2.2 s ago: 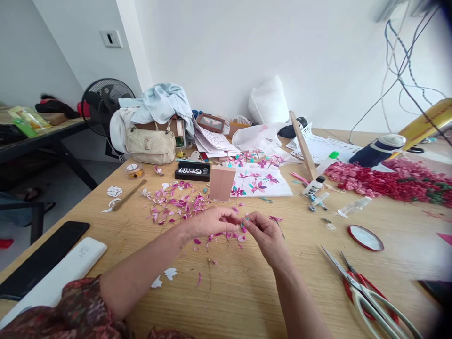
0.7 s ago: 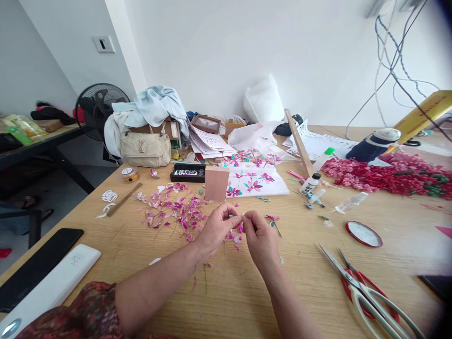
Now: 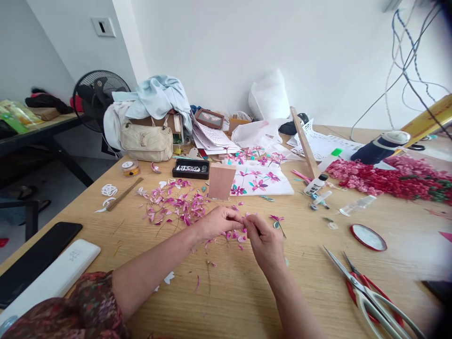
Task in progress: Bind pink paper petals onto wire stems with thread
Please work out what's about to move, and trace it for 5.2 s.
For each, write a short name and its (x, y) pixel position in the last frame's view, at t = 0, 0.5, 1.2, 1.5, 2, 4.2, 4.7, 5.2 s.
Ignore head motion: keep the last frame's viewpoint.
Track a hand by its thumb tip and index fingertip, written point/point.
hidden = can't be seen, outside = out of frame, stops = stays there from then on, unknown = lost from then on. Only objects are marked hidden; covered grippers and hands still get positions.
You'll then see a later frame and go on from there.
small teal thread spool: (287, 262) (287, 262) (287, 262) (287, 262) (287, 262) (329, 261) (327, 274) (323, 277)
thin wire stem: (244, 221) (241, 227) (241, 226) (242, 229) (231, 241) hidden hidden (192, 209)
left hand: (247, 227)/(247, 231) (246, 230)/(241, 233) (246, 232)/(239, 234) (245, 236)/(237, 237) (236, 245)/(227, 243) unknown
right hand: (247, 221)/(244, 228) (244, 223)/(241, 231) (243, 223)/(240, 228) (244, 223)/(239, 227) (287, 238)/(282, 229) (317, 257)/(312, 254) (329, 279)/(320, 266) (368, 300)/(362, 289)

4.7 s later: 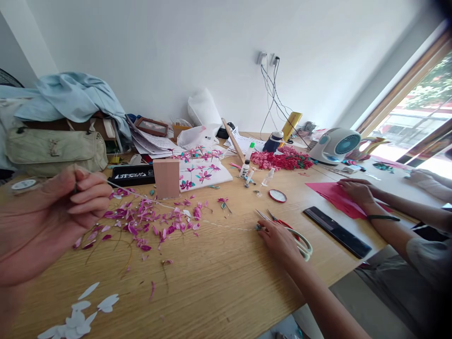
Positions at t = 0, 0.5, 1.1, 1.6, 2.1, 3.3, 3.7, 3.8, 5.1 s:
thin wire stem: hidden (125, 192) (172, 227) (178, 238) (182, 250) (179, 230) (178, 231) (178, 231) (176, 227)
large cream-handled scissors: (295, 237) (281, 234) (270, 234) stops
right hand: (261, 231)/(256, 226) (282, 234)/(279, 229) (205, 256)/(185, 251) (196, 230)/(201, 238) (184, 216)/(187, 224) (190, 237)/(184, 236) (193, 243)/(174, 236) (191, 242)/(174, 237) (192, 238)/(179, 226)

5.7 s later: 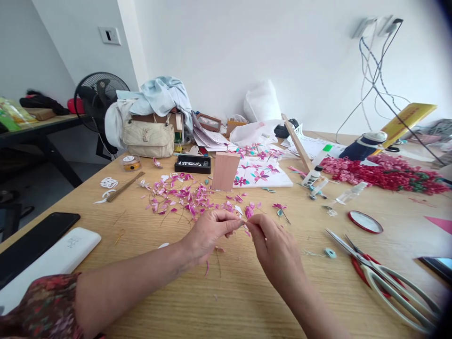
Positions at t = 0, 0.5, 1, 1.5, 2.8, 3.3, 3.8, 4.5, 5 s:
thin wire stem: (244, 222) (238, 214) stops
left hand: (245, 222)/(245, 227) (239, 217)/(241, 218) (243, 217)/(241, 221) (243, 218)/(242, 223) (242, 218)/(240, 223) (240, 220)/(244, 222) (243, 220)/(241, 222) stops
right hand: (251, 222)/(250, 232) (276, 221)/(278, 232) (253, 227)/(244, 219) (254, 227)/(242, 226) (251, 222)/(244, 227) (253, 219)/(256, 231) (253, 231)/(240, 219) (264, 216)/(266, 226) (249, 225)/(239, 220)

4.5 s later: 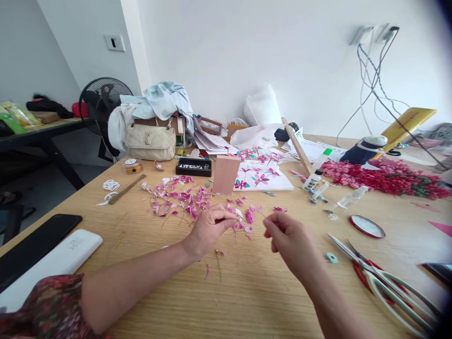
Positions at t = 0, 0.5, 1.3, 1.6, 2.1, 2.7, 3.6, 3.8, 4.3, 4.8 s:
thin wire stem: (237, 219) (240, 221) (235, 218) (236, 219) (237, 218) (226, 206) (223, 202) (225, 204) (232, 211) (233, 214)
left hand: (239, 222)/(242, 224) (241, 223)/(240, 225) (237, 220)/(236, 221) (239, 219)/(237, 220) (239, 218)/(239, 220) (229, 205)/(230, 208) (225, 202)/(225, 205) (227, 205)/(229, 208) (233, 212)/(233, 214) (235, 215)/(235, 219)
right hand: (265, 220)/(267, 230) (250, 229)/(240, 224) (290, 241)/(284, 236) (263, 239)/(245, 225) (251, 220)/(241, 226) (265, 202)/(264, 208) (246, 222)/(242, 218) (250, 219)/(243, 213) (248, 218)/(240, 216) (246, 217)/(238, 222)

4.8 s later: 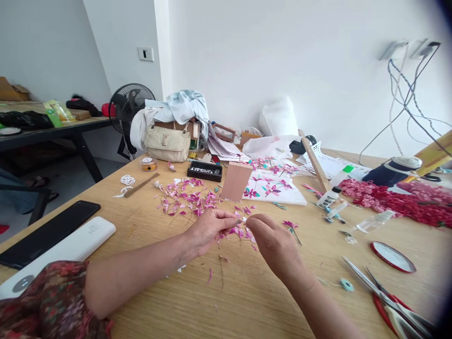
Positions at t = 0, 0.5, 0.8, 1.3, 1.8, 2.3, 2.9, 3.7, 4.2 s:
thin wire stem: (241, 220) (252, 218) (247, 211) (249, 216) (248, 217) (244, 212) (250, 220) (247, 219) (246, 216)
left hand: (243, 221)/(242, 226) (249, 219)/(254, 223) (251, 211)/(249, 214) (253, 215)/(250, 221) (250, 216)/(251, 222) (246, 213)/(246, 216) (250, 221)/(251, 223) (251, 219)/(247, 223) (246, 217)/(249, 219)
right hand: (254, 224)/(245, 229) (255, 217)/(261, 227) (268, 222)/(266, 217) (262, 223)/(255, 224) (260, 223)/(252, 229) (273, 216)/(271, 216) (260, 221)/(258, 228) (263, 227)/(251, 220) (264, 215)/(264, 224)

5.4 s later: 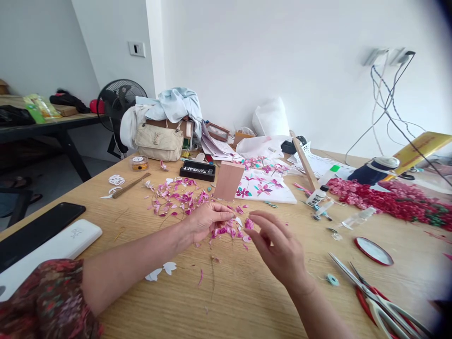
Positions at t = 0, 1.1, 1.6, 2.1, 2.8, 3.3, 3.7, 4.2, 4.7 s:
thin wire stem: (235, 215) (237, 218) (240, 223) (237, 219) (237, 221) (234, 217) (238, 223) (234, 215) (237, 222)
left hand: (239, 216)/(236, 219) (240, 219)/(237, 222) (239, 224)/(241, 228) (240, 218)/(236, 222) (240, 222)/(239, 226) (238, 217)/(236, 221) (241, 223)/(237, 227) (236, 218)/(236, 220) (241, 225)/(237, 228)
right hand: (253, 227)/(249, 216) (251, 228)/(243, 219) (249, 222)/(250, 230) (252, 227)/(250, 222) (250, 224)/(246, 229) (258, 220)/(259, 217) (253, 228)/(243, 226) (261, 216)/(262, 219) (255, 226)/(245, 226)

